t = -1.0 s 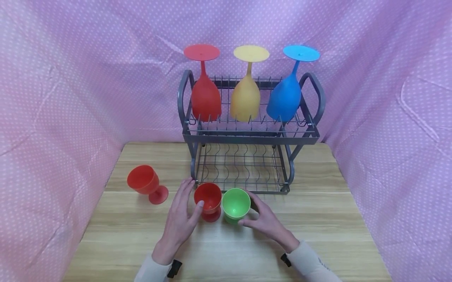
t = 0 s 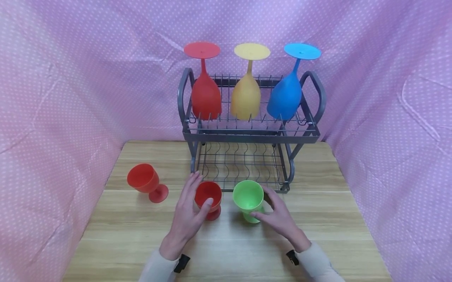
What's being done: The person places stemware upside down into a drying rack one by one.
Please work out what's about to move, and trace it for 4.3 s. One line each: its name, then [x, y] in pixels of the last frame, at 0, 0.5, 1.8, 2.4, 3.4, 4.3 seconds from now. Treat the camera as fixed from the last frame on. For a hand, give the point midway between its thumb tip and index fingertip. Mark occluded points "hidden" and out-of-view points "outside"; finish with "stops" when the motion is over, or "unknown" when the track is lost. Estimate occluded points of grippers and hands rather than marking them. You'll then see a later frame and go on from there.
green plastic wine glass: [249, 200] [256, 198] [253, 195] [254, 196] [251, 197] [247, 190]
left hand: [205, 189] [211, 186] [228, 188] [235, 190] [239, 194] [226, 188]
right hand: [252, 202] [258, 200] [254, 199] [248, 200] [242, 203] [257, 199]

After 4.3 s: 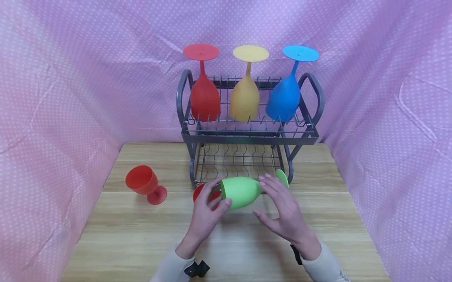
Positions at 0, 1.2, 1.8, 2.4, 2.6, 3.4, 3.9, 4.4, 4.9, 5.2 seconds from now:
green plastic wine glass: [246, 191] [239, 182] [240, 180] [245, 181] [247, 181] [248, 180] [252, 180] [265, 178] [272, 176] [273, 175]
left hand: [225, 189] [213, 183] [212, 181] [217, 180] [219, 180] [222, 180] [226, 183] [230, 187] [213, 184] [192, 179]
right hand: [256, 200] [281, 183] [270, 186] [262, 186] [260, 185] [255, 183] [258, 182] [271, 181] [278, 178] [279, 177]

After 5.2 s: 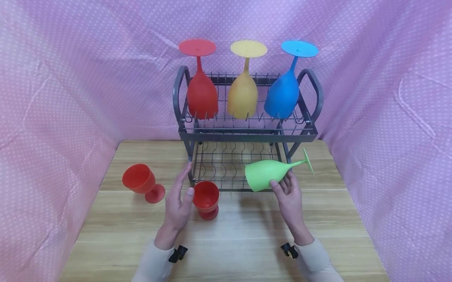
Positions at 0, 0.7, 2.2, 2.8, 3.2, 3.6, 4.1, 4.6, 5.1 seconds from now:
green plastic wine glass: [272, 173] [273, 173] [266, 165] stops
left hand: [190, 179] [185, 190] [192, 198] [192, 199] [192, 198] [192, 199] [192, 198] [188, 196] [184, 193]
right hand: [277, 175] [278, 175] [268, 163] [270, 164] [270, 165] [270, 165] [271, 166] [270, 175] [261, 180]

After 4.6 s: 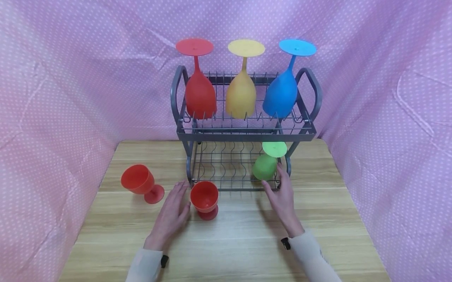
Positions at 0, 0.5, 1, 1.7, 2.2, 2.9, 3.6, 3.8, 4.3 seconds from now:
red plastic wine glass: [205, 199] [205, 199] [205, 199] [205, 199] [205, 199] [214, 199] [238, 192] [240, 193] [246, 192]
left hand: [187, 197] [183, 194] [179, 195] [180, 193] [180, 193] [184, 192] [201, 191] [206, 191] [213, 190]
right hand: [269, 175] [261, 180] [239, 187] [213, 196] [205, 199] [213, 199] [237, 195] [238, 196] [240, 197]

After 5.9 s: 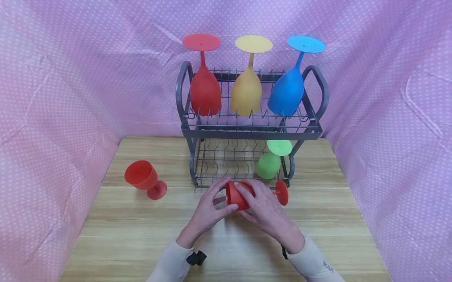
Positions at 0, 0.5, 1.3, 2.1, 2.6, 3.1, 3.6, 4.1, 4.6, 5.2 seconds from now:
red plastic wine glass: [247, 195] [247, 195] [246, 194] [242, 190] [238, 184] [237, 181] [239, 181] stops
left hand: [232, 192] [232, 193] [231, 192] [225, 189] [218, 185] stops
right hand: [235, 200] [235, 201] [236, 203] [245, 200] [255, 201] [250, 199] [250, 190] [249, 184] stops

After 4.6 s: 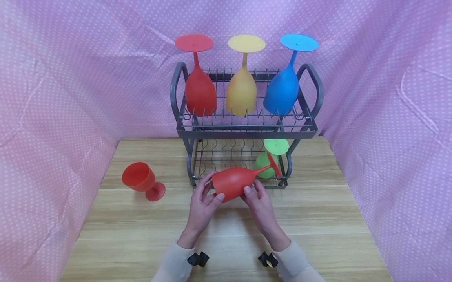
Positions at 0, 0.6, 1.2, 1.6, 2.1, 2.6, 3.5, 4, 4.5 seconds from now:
red plastic wine glass: [239, 180] [240, 180] [244, 176] [242, 173] [241, 168] [241, 166] stops
left hand: [217, 184] [215, 184] [213, 189] [213, 192] [214, 195] [214, 196] unknown
right hand: [244, 181] [243, 181] [247, 176] [245, 173] [242, 169] [240, 166] stops

